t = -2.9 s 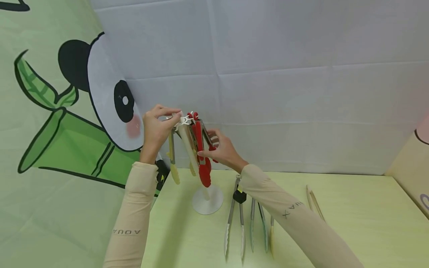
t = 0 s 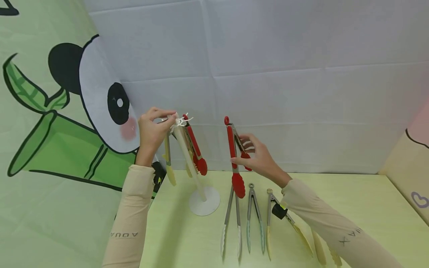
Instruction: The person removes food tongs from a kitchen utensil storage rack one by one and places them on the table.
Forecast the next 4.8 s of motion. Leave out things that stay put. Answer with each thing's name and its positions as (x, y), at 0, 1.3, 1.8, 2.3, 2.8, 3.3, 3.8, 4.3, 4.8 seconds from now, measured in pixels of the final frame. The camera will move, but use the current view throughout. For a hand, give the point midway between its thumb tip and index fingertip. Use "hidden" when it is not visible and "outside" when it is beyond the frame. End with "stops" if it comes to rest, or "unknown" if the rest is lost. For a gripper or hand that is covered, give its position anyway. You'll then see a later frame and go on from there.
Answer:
open red-tipped steel tongs: (238, 155) (268, 157) (278, 163) (294, 169) (308, 174) (318, 181) (334, 195) (348, 195) (351, 195)
right hand: (229, 149) (258, 152) (269, 157) (285, 161) (298, 167) (307, 172) (322, 184) (336, 184) (338, 185)

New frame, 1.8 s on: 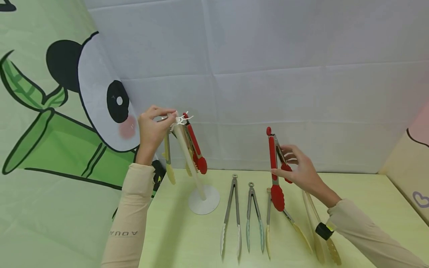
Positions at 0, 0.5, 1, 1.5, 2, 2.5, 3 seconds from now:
open red-tipped steel tongs: (278, 166) (295, 172) (308, 178) (319, 185) (335, 200) (350, 200) (353, 200)
white rotating utensil rack: (191, 164) (193, 164) (193, 164) (187, 164) (183, 167) (188, 163) (192, 160)
right hand: (269, 160) (285, 164) (298, 170) (308, 176) (323, 188) (337, 189) (340, 189)

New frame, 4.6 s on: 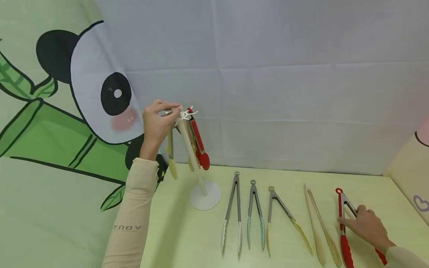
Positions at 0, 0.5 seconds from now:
open red-tipped steel tongs: (352, 226) (351, 255)
white rotating utensil rack: (194, 159) (183, 168)
left hand: (174, 108) (165, 113)
right hand: (341, 217) (340, 242)

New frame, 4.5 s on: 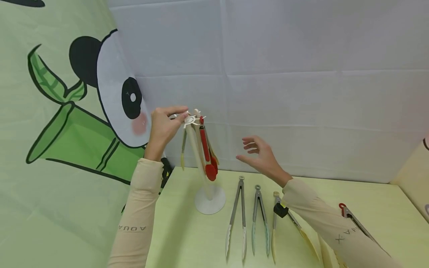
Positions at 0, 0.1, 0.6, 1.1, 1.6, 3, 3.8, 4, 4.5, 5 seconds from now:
closed red-tipped steel tongs: (207, 149) (207, 149) (207, 149) (202, 151) (207, 148) (216, 148) (239, 144) (244, 142) (258, 142) (266, 144)
right hand: (234, 148) (228, 149) (212, 149) (200, 150) (202, 150) (214, 148) (231, 143) (236, 143) (246, 144) (255, 147)

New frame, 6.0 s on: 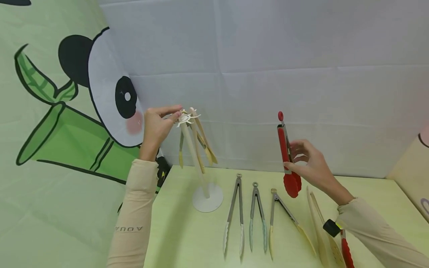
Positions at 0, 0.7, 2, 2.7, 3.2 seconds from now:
closed red-tipped steel tongs: (286, 155) (305, 157) (354, 193) (377, 206) (388, 220)
right hand: (280, 155) (298, 158) (344, 188) (365, 196) (375, 207)

